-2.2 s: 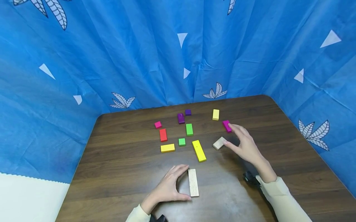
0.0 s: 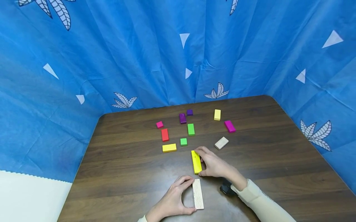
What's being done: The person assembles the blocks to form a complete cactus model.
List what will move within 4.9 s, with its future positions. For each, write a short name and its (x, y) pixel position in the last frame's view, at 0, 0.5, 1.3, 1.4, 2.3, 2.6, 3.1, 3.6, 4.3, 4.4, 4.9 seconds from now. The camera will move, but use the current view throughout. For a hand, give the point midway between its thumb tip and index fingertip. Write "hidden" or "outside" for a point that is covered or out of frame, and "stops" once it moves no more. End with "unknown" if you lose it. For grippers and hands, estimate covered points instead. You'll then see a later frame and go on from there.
small green square block: (184, 142) (184, 142) (184, 142) (184, 142) (184, 142) (184, 142) (183, 141) (192, 147) (192, 150) stops
left hand: (196, 197) (196, 197) (196, 197) (196, 197) (198, 188) stops
right hand: (197, 164) (194, 167) (194, 168) (194, 168) (191, 143) (186, 141) (185, 142) (193, 147) (194, 151) stops

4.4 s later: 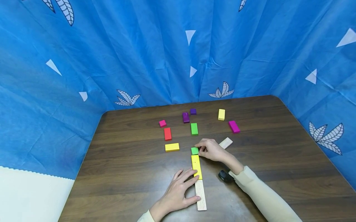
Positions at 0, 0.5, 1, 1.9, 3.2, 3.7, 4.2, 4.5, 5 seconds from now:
short natural wood block: (226, 143) (226, 143) (226, 143) (225, 144) (211, 160) (208, 162) stops
right hand: (197, 151) (197, 151) (210, 142) (229, 143) (217, 162) (214, 164) (213, 164) (213, 164) (229, 137)

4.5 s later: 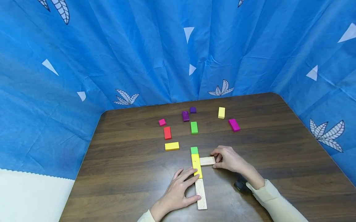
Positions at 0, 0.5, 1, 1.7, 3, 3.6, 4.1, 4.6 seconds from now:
magenta rectangular block: (234, 125) (234, 125) (234, 125) (234, 125) (232, 126) (228, 130) (221, 138) (214, 145)
right hand: (213, 163) (229, 135) (237, 123) (236, 125) (236, 126) (231, 131) (225, 139) (218, 146)

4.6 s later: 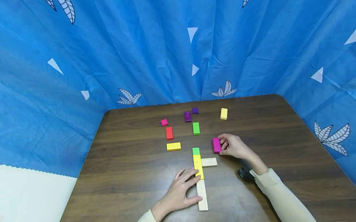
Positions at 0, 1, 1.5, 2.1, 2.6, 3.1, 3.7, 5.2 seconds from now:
pale yellow block: (224, 113) (224, 113) (224, 113) (224, 113) (224, 113) (224, 113) (224, 114) (217, 124)
right hand: (220, 148) (216, 152) (216, 153) (216, 153) (224, 133) (230, 112) (228, 113) (222, 125)

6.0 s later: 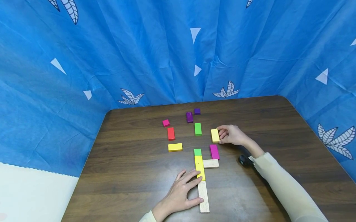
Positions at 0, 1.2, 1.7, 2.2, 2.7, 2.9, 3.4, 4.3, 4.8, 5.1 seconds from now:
right hand: (218, 136) (216, 138) (216, 137) (215, 148) stops

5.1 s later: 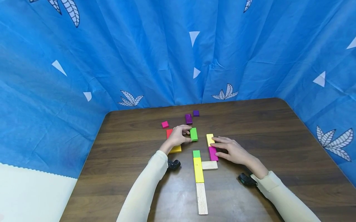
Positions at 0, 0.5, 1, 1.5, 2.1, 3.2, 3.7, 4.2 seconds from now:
green rectangular block: (194, 134) (193, 140) (193, 142) stops
left hand: (192, 134) (191, 140) (192, 143) (192, 144) (192, 144) (186, 119) stops

